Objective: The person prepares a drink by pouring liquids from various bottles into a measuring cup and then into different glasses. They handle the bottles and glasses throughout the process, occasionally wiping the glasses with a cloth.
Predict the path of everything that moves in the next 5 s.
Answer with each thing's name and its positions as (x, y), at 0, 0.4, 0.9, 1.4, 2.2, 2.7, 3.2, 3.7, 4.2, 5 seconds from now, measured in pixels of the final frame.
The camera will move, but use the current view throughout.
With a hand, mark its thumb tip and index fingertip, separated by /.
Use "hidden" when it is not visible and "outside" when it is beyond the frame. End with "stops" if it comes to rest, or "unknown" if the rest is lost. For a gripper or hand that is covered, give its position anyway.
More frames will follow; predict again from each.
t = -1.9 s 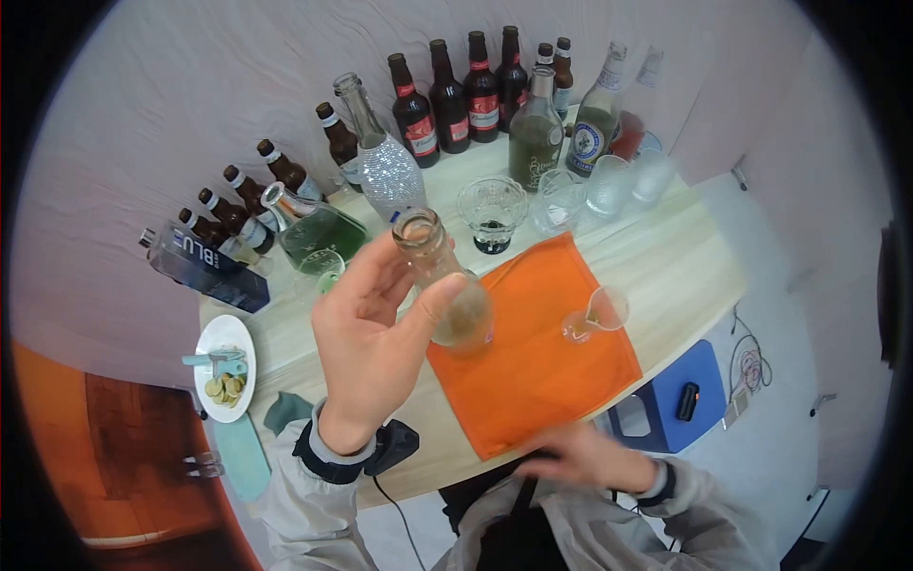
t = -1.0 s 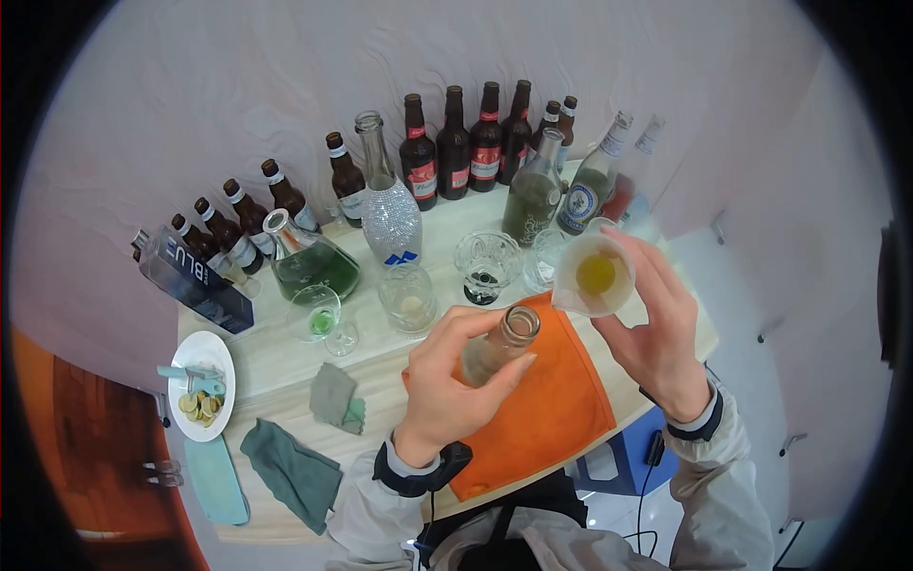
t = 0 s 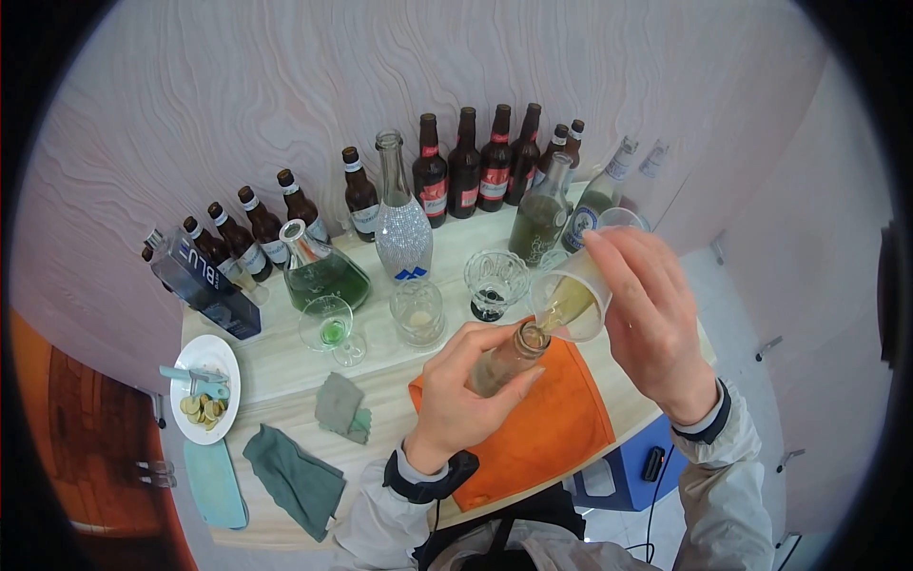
clear glass bottle: (502, 361) (503, 362) (505, 361) (507, 362) (508, 359) (496, 361) (513, 161) (484, 198) (481, 212) (486, 218)
clear plastic measuring cup: (578, 290) (578, 289) (566, 295) (533, 317) (546, 326) (636, 387) (645, 407) (647, 406) (644, 406) (408, 420)
left hand: (531, 373)/(515, 336) (532, 374)/(515, 335) (532, 375)/(515, 336) (532, 375)/(513, 335) (529, 374)/(513, 335) (528, 370)/(518, 332) (561, 28)/(522, 11) (512, 143)/(495, 138) (505, 177)/(475, 155) (448, 418)/(430, 389)
right hand: (612, 295)/(593, 238) (615, 290)/(593, 234) (612, 286)/(585, 231) (600, 296)/(567, 253) (615, 300)/(580, 267) (605, 403)/(618, 374) (581, 431)/(596, 406) (581, 432)/(597, 406) (579, 431)/(596, 407) (451, 380)/(472, 316)

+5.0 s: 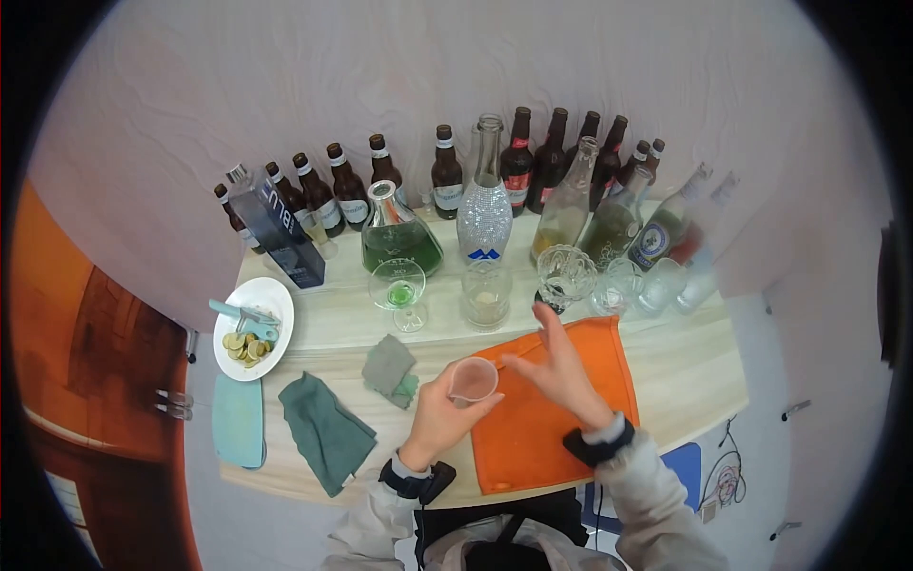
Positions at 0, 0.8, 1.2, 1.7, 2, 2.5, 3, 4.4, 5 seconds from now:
clear plastic measuring cup: (472, 381) (488, 384) stops
patterned glass tumbler: (486, 294) (520, 328) (519, 346) (519, 347) (513, 352) (517, 353) (520, 353) (571, 353) (490, 291)
right hand: (506, 362)/(537, 305) (510, 353)/(523, 286) (525, 367)/(518, 315) (547, 359)/(511, 333) (526, 374)/(496, 359) (530, 375)/(498, 366) (538, 372)/(500, 366) (560, 385)/(583, 323) (474, 315)/(506, 266)

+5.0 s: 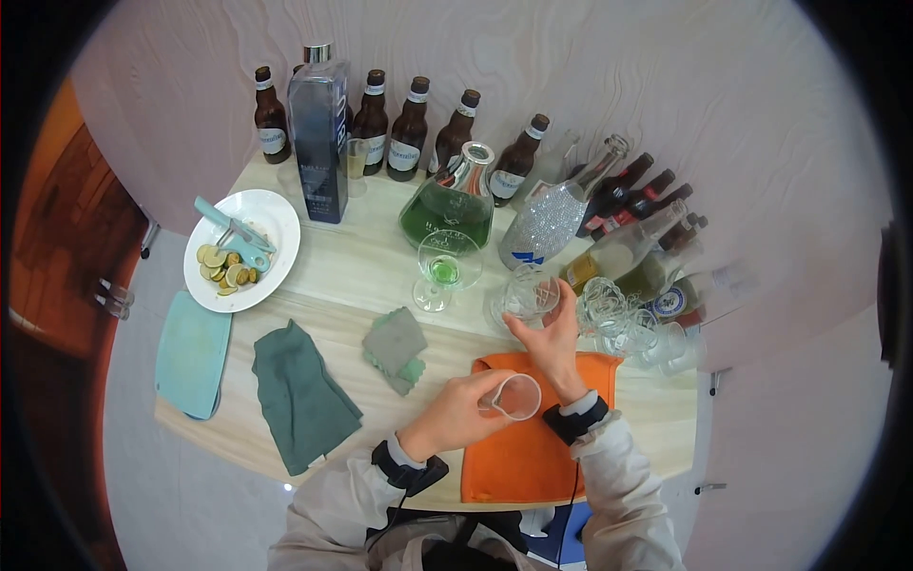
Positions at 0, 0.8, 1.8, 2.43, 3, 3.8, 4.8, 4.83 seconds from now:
clear plastic measuring cup: (515, 398) (516, 399) (514, 404) (619, 459) (723, 349) (727, 351) stops
glittery silver bottle: (548, 221) (544, 221) (624, 389) (631, 387) (605, 385) stops
left hand: (515, 415)/(519, 376) (510, 417)/(520, 372) (525, 425)/(527, 385) (624, 484)/(635, 434) (592, 417)/(602, 349) stops
right hand: (506, 318)/(550, 279) (575, 149)/(571, 168) (648, 336)/(636, 358) (588, 473)/(631, 434) (716, 372)/(752, 343) (734, 368)/(763, 331) (747, 365)/(769, 328) (747, 365)/(769, 328)

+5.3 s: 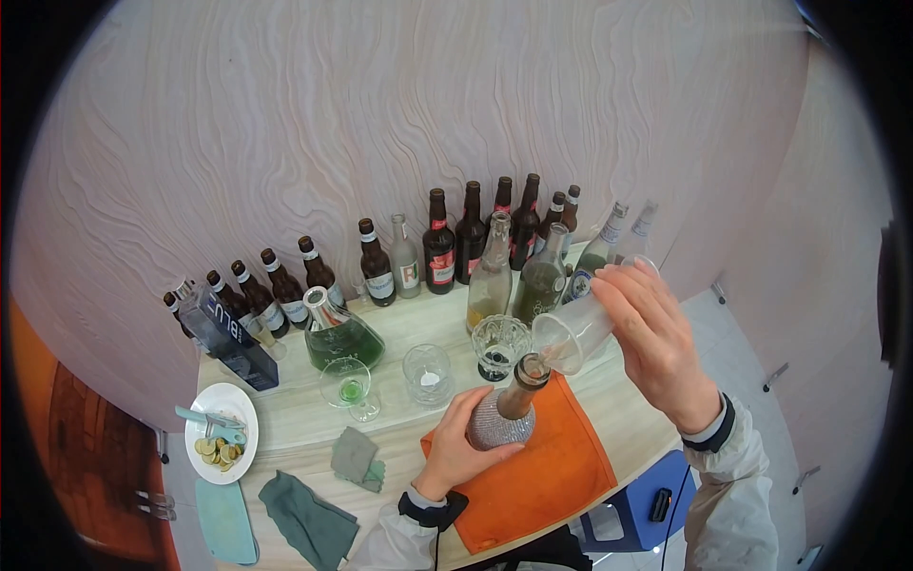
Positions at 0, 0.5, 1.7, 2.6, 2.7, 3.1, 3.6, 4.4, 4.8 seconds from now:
clear plastic measuring cup: (576, 330) (574, 332) (601, 435) (584, 475) (585, 475) (583, 482) (583, 485) (586, 463) (509, 522)
glittery silver bottle: (504, 417) (504, 418) (497, 415) (423, 246) (418, 256) (420, 302) (413, 310) (413, 303) (413, 303)
left hand: (520, 446)/(489, 386) (519, 445)/(490, 387) (513, 445)/(492, 389) (415, 180)/(405, 168) (418, 206)/(408, 200) (429, 263)/(418, 261) (412, 290)/(379, 264) (470, 536)/(475, 542) (524, 551)/(495, 512)
right hand: (622, 322)/(601, 283) (615, 328)/(589, 290) (587, 453)/(596, 427) (575, 477)/(593, 454) (576, 476)/(595, 454) (576, 478)/(594, 453) (565, 489)/(589, 457) (572, 477)/(587, 453) (499, 536)/(508, 506)

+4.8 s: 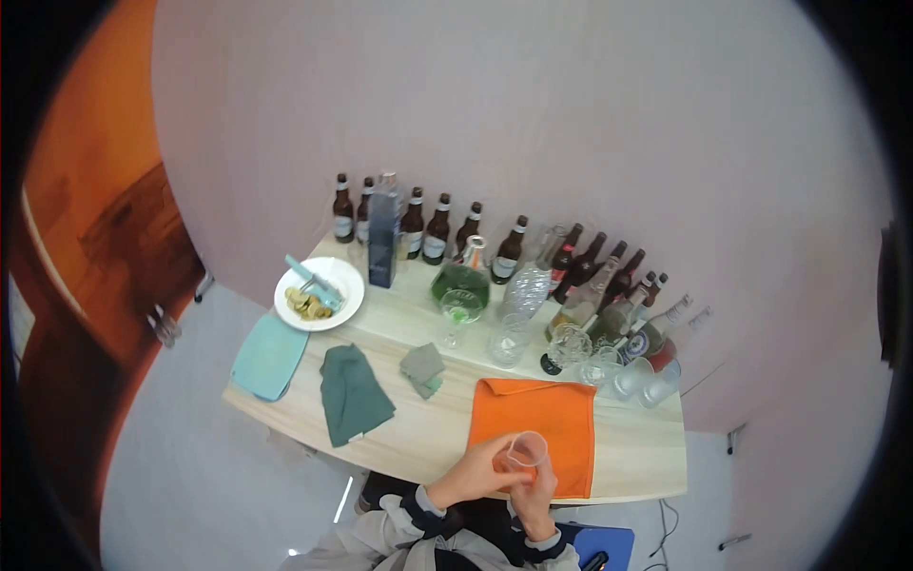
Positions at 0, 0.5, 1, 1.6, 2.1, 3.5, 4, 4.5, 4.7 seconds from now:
clear plastic measuring cup: (524, 453) (421, 404) (424, 402) (540, 411) (537, 409) (536, 410) (517, 415) (525, 414) (531, 412)
small martini glass: (458, 313) (458, 313) (465, 314) (571, 402) (570, 392) (566, 399) (591, 378) (595, 395) (591, 415)
left hand: (526, 474)/(521, 437) (437, 415)/(426, 394) (438, 416)/(427, 391) (534, 424)/(536, 399) (530, 425)/(533, 397) (532, 425)/(530, 398) (527, 428)/(522, 413) (527, 428)/(525, 411) (531, 426)/(529, 404)
right hand: (505, 467)/(527, 444) (460, 356)/(486, 330) (457, 328)/(472, 305) (573, 410)/(580, 388) (583, 402)/(578, 380) (581, 406)/(577, 390) (575, 407)/(575, 386) (596, 414)/(596, 396) (595, 430)/(595, 417)

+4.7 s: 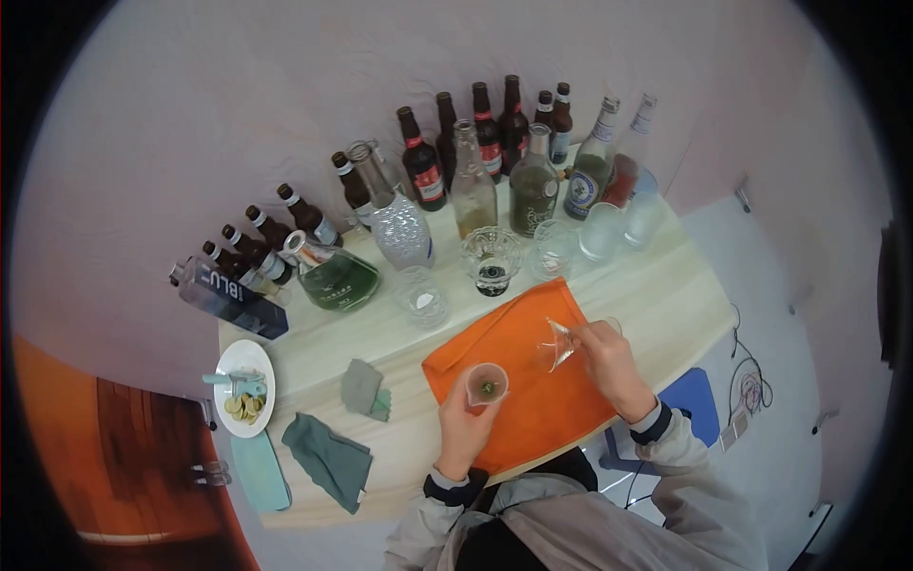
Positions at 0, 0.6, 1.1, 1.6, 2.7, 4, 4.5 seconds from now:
clear plastic measuring cup: (486, 385) (488, 385) (488, 385) (488, 385) (488, 385) (490, 373) (472, 374)
small martini glass: (565, 343) (525, 442) (350, 398) (346, 322) (356, 326) stops
wide decanter with silver neck and green liquid: (334, 274) (334, 274) (334, 274) (334, 274) (304, 266) (464, 396) (474, 391)
left hand: (502, 393)/(483, 369) (500, 476)/(481, 438) (374, 404)/(342, 380) (365, 329)/(339, 316) (272, 242)/(266, 230) (489, 403)/(466, 381) (490, 403)/(461, 369)
right hand: (584, 349)/(574, 335) (532, 446)/(528, 432) (500, 453)/(498, 440) (541, 421)/(542, 407) (541, 418)/(540, 405) (525, 365)/(497, 327) (521, 358)/(474, 329)

